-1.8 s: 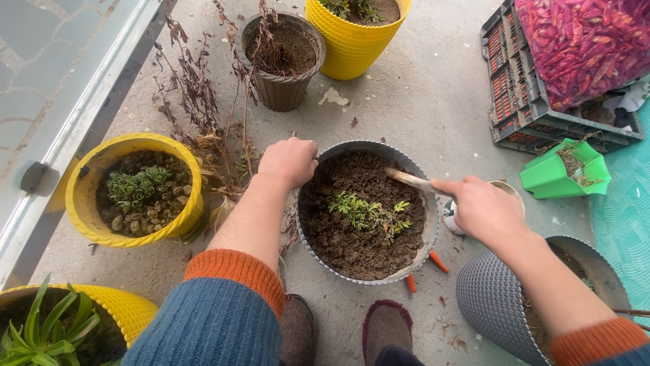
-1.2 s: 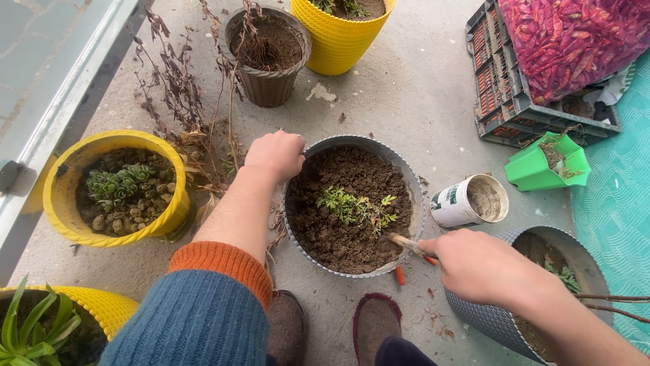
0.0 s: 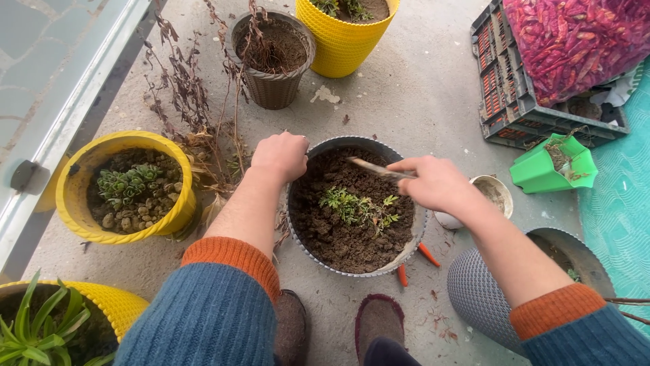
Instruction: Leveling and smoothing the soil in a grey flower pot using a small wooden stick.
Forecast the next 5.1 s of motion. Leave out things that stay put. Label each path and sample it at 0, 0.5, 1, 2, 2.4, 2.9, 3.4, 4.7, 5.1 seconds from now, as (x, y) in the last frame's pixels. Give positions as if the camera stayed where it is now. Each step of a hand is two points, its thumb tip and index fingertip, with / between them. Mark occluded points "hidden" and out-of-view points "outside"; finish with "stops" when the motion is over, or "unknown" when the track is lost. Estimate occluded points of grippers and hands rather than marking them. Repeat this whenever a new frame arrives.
small wooden stick: (394, 174) (376, 229) (363, 229) (393, 184) (384, 176) (380, 177) (381, 177) (427, 173) (445, 207)
right hand: (403, 183)/(391, 168) (397, 228)/(380, 223) (386, 233)/(369, 225) (410, 191)/(398, 180) (397, 183)/(384, 170) (394, 185)/(382, 171) (397, 189)/(384, 175) (455, 187)/(429, 172) (476, 217)/(446, 204)

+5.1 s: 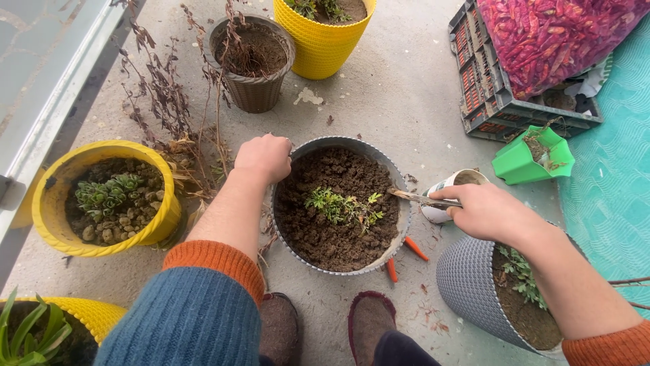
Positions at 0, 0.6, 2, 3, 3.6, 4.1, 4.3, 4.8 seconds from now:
small wooden stick: (429, 201) (433, 207) (379, 147) (362, 162) (363, 156) (390, 148) (387, 151) (400, 151)
left hand: (279, 158)/(282, 162) (284, 159)/(282, 159) (291, 163)/(286, 162) (302, 148)/(293, 156) stops
right hand: (459, 210)/(430, 199) (454, 217)/(435, 205) (386, 147)/(386, 126) (337, 157)/(342, 157) (341, 154)/(345, 152) (372, 141)/(374, 141) (369, 145)/(369, 144) (380, 149)/(381, 150)

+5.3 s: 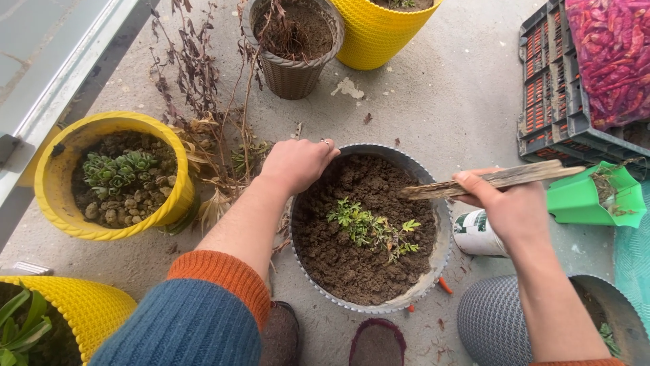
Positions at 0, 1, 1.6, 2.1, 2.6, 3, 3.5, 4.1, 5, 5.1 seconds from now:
small wooden stick: (482, 182) (453, 184) (456, 180) (463, 172) (454, 184) (452, 187) (461, 182) (460, 187) (447, 174) (453, 171)
right hand: (458, 178)/(459, 177) (427, 174)/(428, 177) (435, 173)/(436, 173) (445, 161)/(445, 163) (434, 178)/(433, 176) (431, 179)/(429, 179) (439, 171)/(439, 171) (437, 180)/(436, 179) (432, 165)/(428, 161) (437, 159)/(433, 156)

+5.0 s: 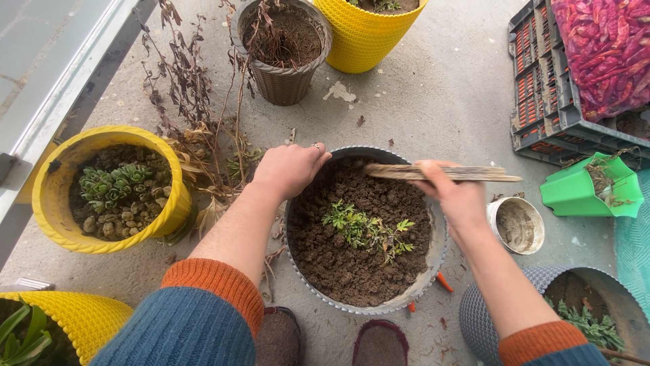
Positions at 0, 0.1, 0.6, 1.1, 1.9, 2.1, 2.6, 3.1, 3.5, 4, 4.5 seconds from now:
small wooden stick: (439, 173) (445, 169) (464, 196) (467, 191) (459, 243) (440, 252) (445, 242) (388, 251) (388, 260) (401, 263) (399, 260)
right hand: (423, 164)/(420, 161) (428, 158)/(425, 155) (446, 185)/(443, 184) (444, 174)/(443, 173) (437, 243)/(432, 245) (417, 250)/(412, 251) (419, 238)/(414, 241) (361, 242)/(360, 238) (357, 251)/(357, 249) (370, 252)/(369, 249) (370, 251)/(367, 243)

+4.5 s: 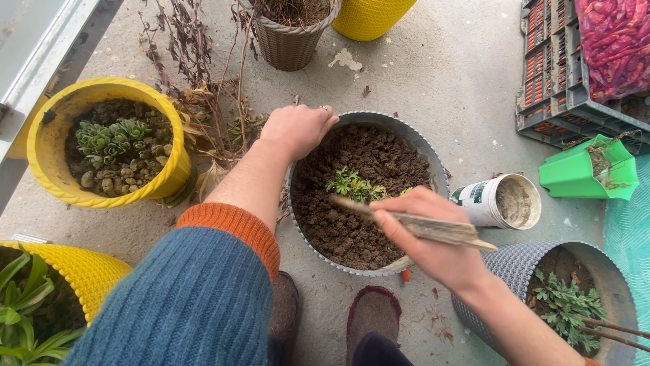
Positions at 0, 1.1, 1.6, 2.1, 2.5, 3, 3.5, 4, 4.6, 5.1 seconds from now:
small wooden stick: hidden (393, 214) (427, 214) (497, 215) (520, 164) (448, 118) (390, 122) (493, 131) (514, 181) (567, 187)
right hand: (378, 213)/(374, 206) (366, 213)/(365, 208) (398, 213)/(396, 210) (453, 226)/(444, 225) (442, 175)/(444, 175) (383, 129)/(384, 132) (349, 141)/(346, 135) (452, 136)/(452, 135) (491, 177)/(479, 182) (547, 180)/(539, 184)

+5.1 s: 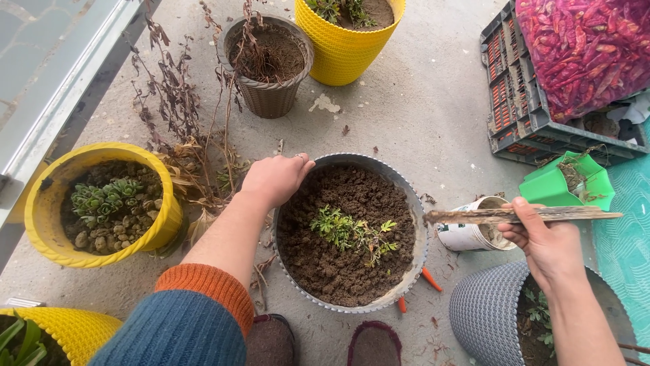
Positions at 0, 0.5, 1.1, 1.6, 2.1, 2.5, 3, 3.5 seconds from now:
small wooden stick: (516, 215) (473, 207) (487, 234) (433, 282) (460, 321) stops
grey flower pot with small light-green plant: (350, 233) (349, 233) (348, 233) (348, 233) (349, 233) (346, 229) (376, 172) (415, 104)
left hand: (312, 163)/(299, 169) (311, 162)/(298, 167) (309, 163)/(295, 171) (308, 165)/(292, 176) (293, 246)/(273, 206) (274, 248)/(270, 212) (308, 180)/(319, 146) (362, 115)/(353, 81)
right hand: (517, 202)/(511, 206) (472, 191)/(472, 196) (476, 211)/(471, 224) (419, 255)/(443, 270) (409, 283)/(421, 253) (367, 286)/(357, 294) (389, 228)/(386, 214) (415, 154)/(406, 152)

